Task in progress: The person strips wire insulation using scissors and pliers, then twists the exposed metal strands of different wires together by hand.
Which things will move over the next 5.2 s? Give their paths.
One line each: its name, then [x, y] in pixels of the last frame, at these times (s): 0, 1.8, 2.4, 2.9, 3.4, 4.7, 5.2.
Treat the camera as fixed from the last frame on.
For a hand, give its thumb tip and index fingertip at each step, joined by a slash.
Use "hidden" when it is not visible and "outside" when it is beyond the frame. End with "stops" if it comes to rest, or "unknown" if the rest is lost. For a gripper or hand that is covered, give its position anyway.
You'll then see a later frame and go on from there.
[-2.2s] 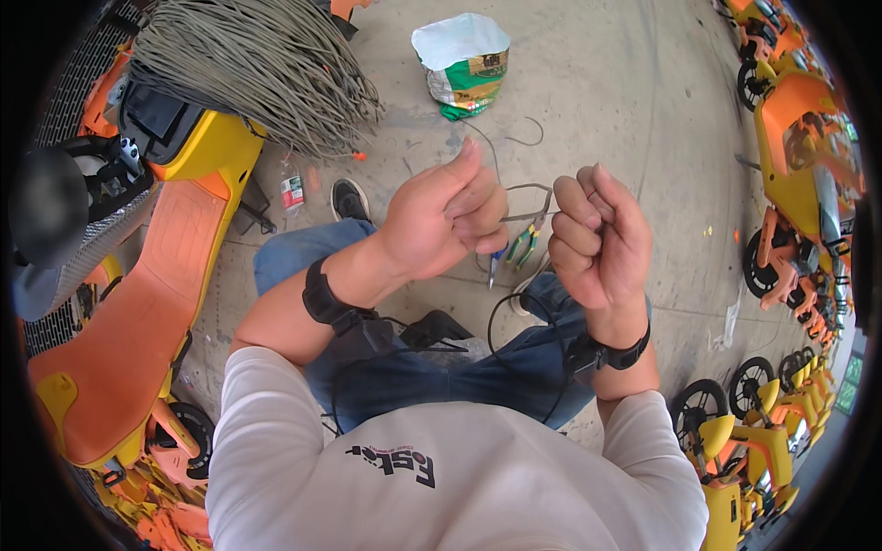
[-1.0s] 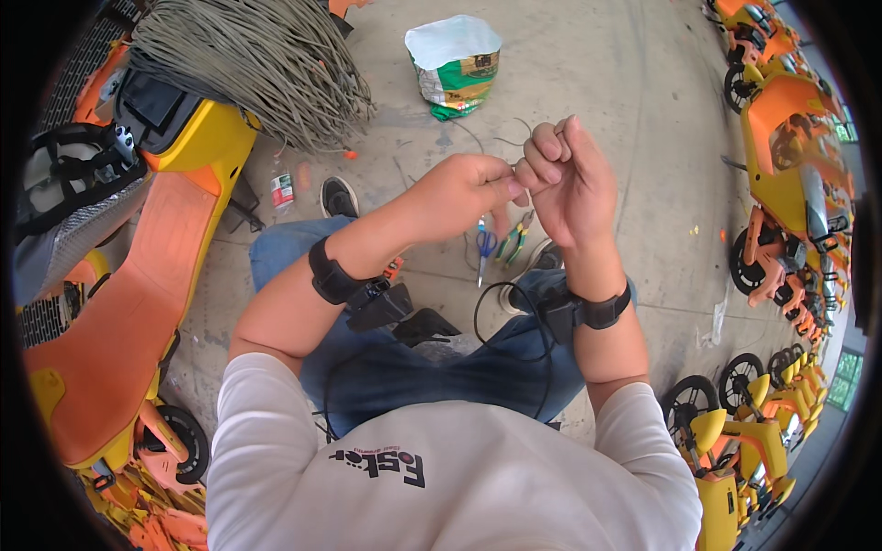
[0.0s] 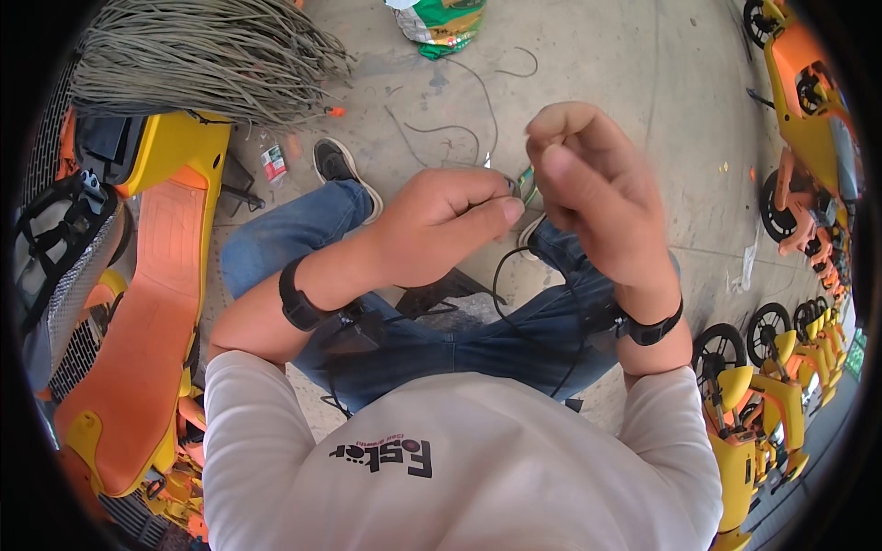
gray cable with thin red and black inner wires: [521, 193] [509, 130] [510, 71] [510, 111] [500, 104] [502, 73] [523, 98]
left hand: [515, 208]/[495, 233] [484, 102]/[446, 168] [452, 37]/[405, 114] [493, 78]/[476, 133] [501, 95]/[479, 118] [453, 20]/[425, 84] [500, 45]/[484, 105]
right hand: [561, 143]/[543, 133] [531, 101]/[573, 162] [576, 56]/[609, 132] [533, 95]/[533, 146] [501, 102]/[506, 107] [530, 39]/[560, 96] [564, 81]/[593, 149]

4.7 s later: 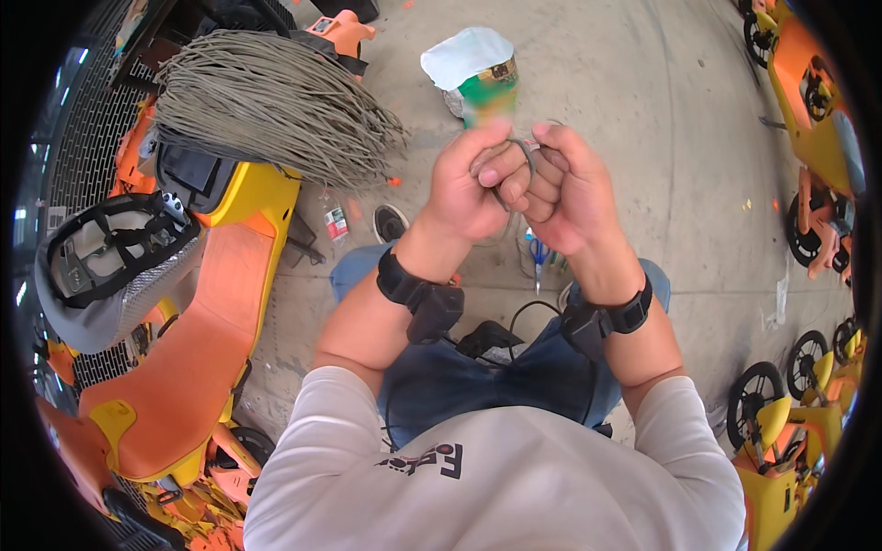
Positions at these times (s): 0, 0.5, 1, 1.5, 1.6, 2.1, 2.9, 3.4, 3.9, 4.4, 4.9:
gray cable with thin red and black inner wires: [526, 154] [542, 171] [542, 167] [543, 153] [539, 154] [520, 162] [551, 153] [558, 203] [567, 247] [558, 259] [559, 269]
left hand: [491, 117]/[475, 164] [523, 133]/[516, 178] [537, 149]/[528, 188] [531, 159]/[516, 188] [526, 158]/[512, 187] [518, 156]/[511, 180] [543, 150]/[550, 169] [558, 217]/[554, 234] [562, 262]/[555, 284] [541, 269]/[533, 295] [496, 292]/[493, 315]
right hand: [544, 126]/[568, 167] [567, 156]/[594, 203] [548, 139]/[531, 144] [584, 123]/[576, 155] [582, 124]/[570, 154] [529, 132]/[515, 123] [577, 88]/[572, 112] [612, 131]/[614, 178] [631, 166]/[638, 224] [630, 170]/[642, 228] [658, 180]/[669, 238]

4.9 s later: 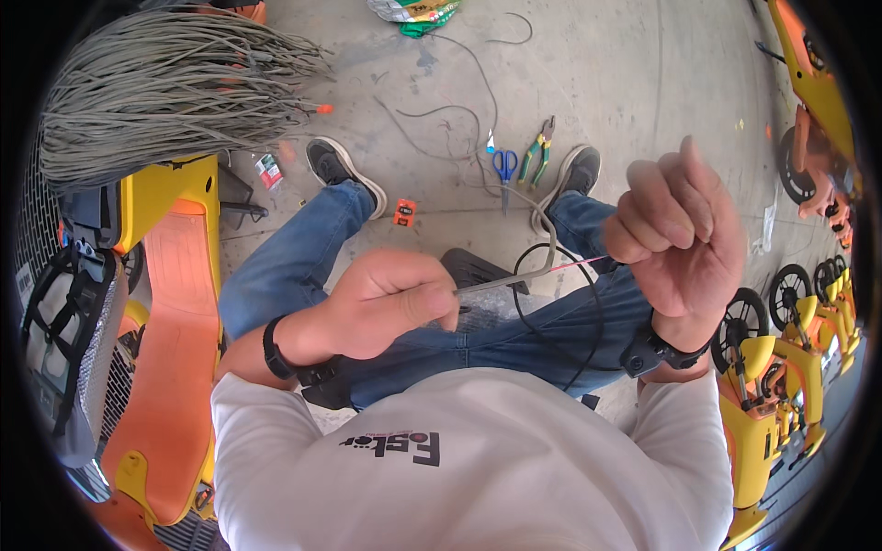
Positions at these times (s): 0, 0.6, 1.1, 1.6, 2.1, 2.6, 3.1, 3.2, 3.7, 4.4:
gray cable with thin red and black inner wires: [537, 271] [522, 262] [546, 201] [536, 159] [545, 151] [562, 187] [549, 310] [546, 310] [535, 237] [523, 232]
left hand: [447, 296]/[448, 321] [469, 281]/[471, 285] [524, 195]/[535, 215] [507, 159]/[524, 187] [515, 151]/[533, 172] [539, 178]/[552, 196] [542, 308]/[520, 325] [542, 309]/[520, 328] [524, 236]/[511, 258] [524, 241]/[516, 253]
right hand: [700, 139]/[705, 234] [704, 129]/[703, 222] [624, 148]/[576, 141] [658, 102]/[655, 49] [578, 103]/[550, 71] [674, 81]/[618, 103] [687, 226]/[641, 299] [684, 235]/[629, 299] [549, 209]/[539, 223] [527, 242]/[536, 249]

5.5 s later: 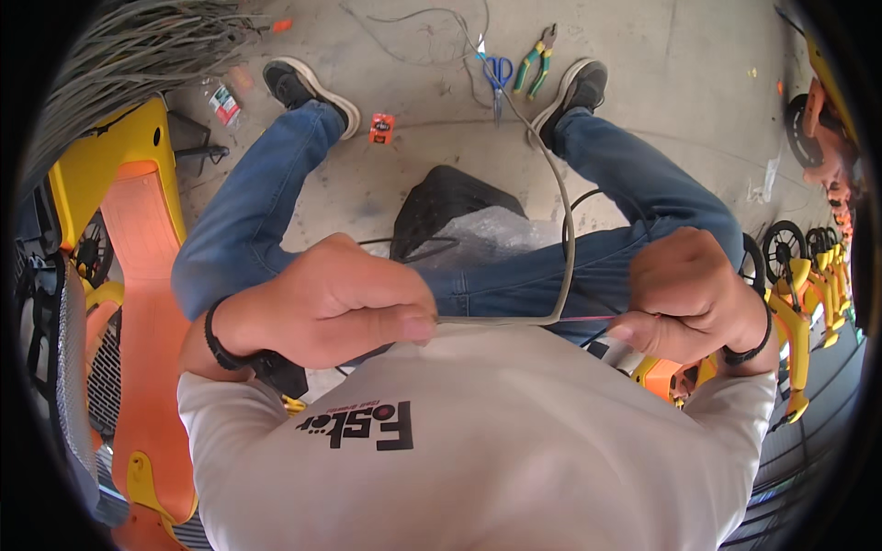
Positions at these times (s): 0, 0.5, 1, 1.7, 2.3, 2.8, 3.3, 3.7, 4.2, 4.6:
gray cable with thin red and black inner wires: [549, 320] [613, 326] [561, 243] [577, 147] [526, 130] [553, 132] [536, 139] [547, 141] [526, 142] [538, 175]
left hand: [426, 327]/[423, 329] [381, 283]/[368, 294] [523, 260]/[534, 195] [536, 174]/[548, 161] [522, 144]/[521, 135] [531, 126]/[519, 117] [515, 148]/[491, 150] [524, 160]/[505, 159] [516, 167]/[487, 167] [534, 199]/[507, 197]
right hand: [612, 331]/[667, 319] [705, 343]/[737, 342] [617, 294]/[668, 291] [654, 152]/[660, 180] [529, 169]/[539, 133] [670, 84]/[615, 139] [636, 67]/[577, 54] [632, 68]/[581, 51] [539, 157]/[545, 150] [554, 197]/[563, 193]

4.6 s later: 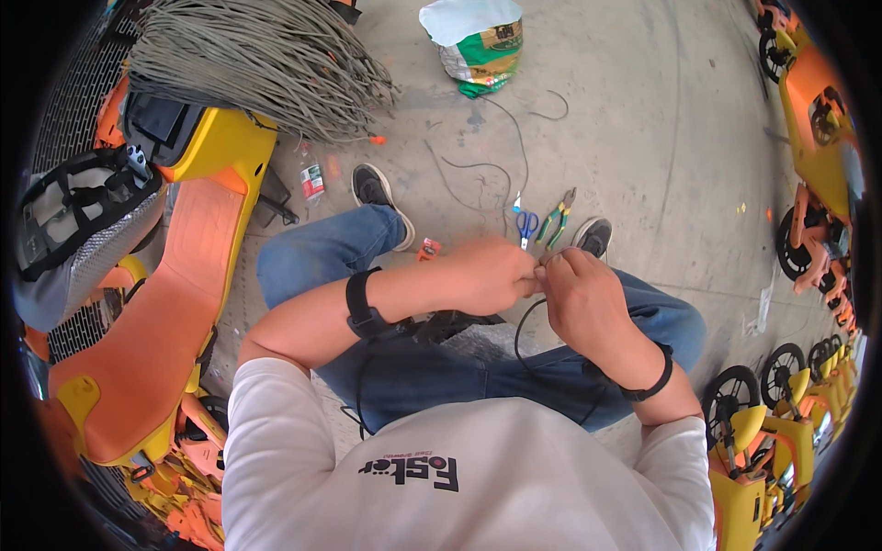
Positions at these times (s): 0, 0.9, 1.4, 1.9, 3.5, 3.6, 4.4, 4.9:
gray cable with thin red and black inner wires: [539, 267] [528, 312] [523, 298] [549, 289] [517, 192] [518, 189] [543, 225] [530, 230]
left hand: [535, 285]/[517, 287] [520, 328]/[506, 336] [495, 310]/[482, 319] [476, 293]/[467, 304] [512, 188]/[511, 204] [509, 185]/[510, 201] [539, 235]/[532, 240] [523, 239]/[514, 243]
right hand: [548, 281]/[554, 276] [535, 319]/[553, 319] [545, 297]/[562, 301] [591, 289]/[609, 294] [526, 203]/[532, 198] [527, 203]/[533, 209] [548, 210]/[536, 180] [541, 245]/[541, 237]

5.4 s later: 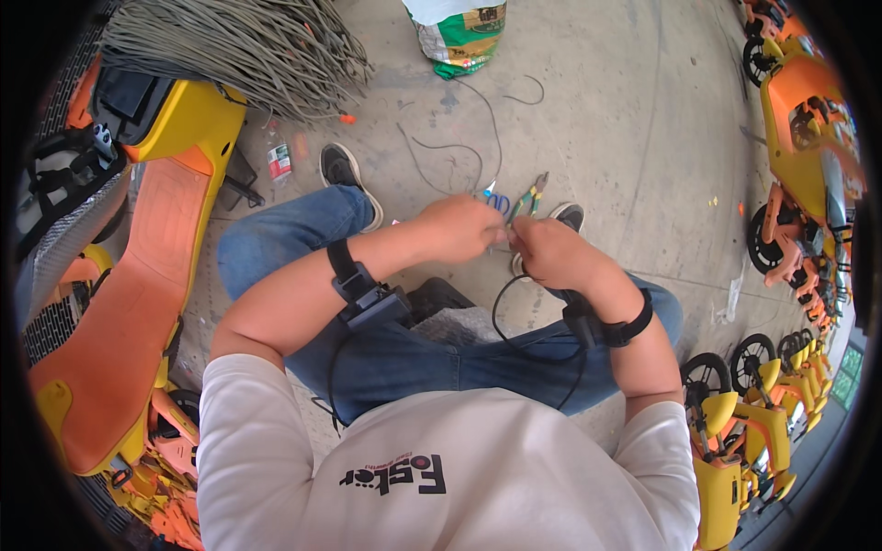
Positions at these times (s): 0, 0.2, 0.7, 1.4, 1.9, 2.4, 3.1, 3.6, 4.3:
gray cable with thin red and black inner wires: [507, 231] [501, 235] [496, 221] [504, 331] [541, 337] [546, 275] [514, 224] [502, 196] [508, 205]
left hand: [497, 235]/[490, 234] [495, 235]/[486, 236] [493, 221]/[485, 228] [497, 348]/[474, 346] [450, 327]/[441, 327] [448, 259]/[426, 269] [509, 231]/[500, 238] [500, 199]/[489, 213] [502, 206]/[487, 216]
right hand: [523, 236]/[528, 232] [510, 249]/[513, 258] [502, 228]/[491, 240] [514, 350]/[507, 358] [612, 359]/[608, 364] [627, 302]/[624, 318] [625, 183]/[590, 181] [770, 221]/[719, 149] [518, 203]/[514, 210]

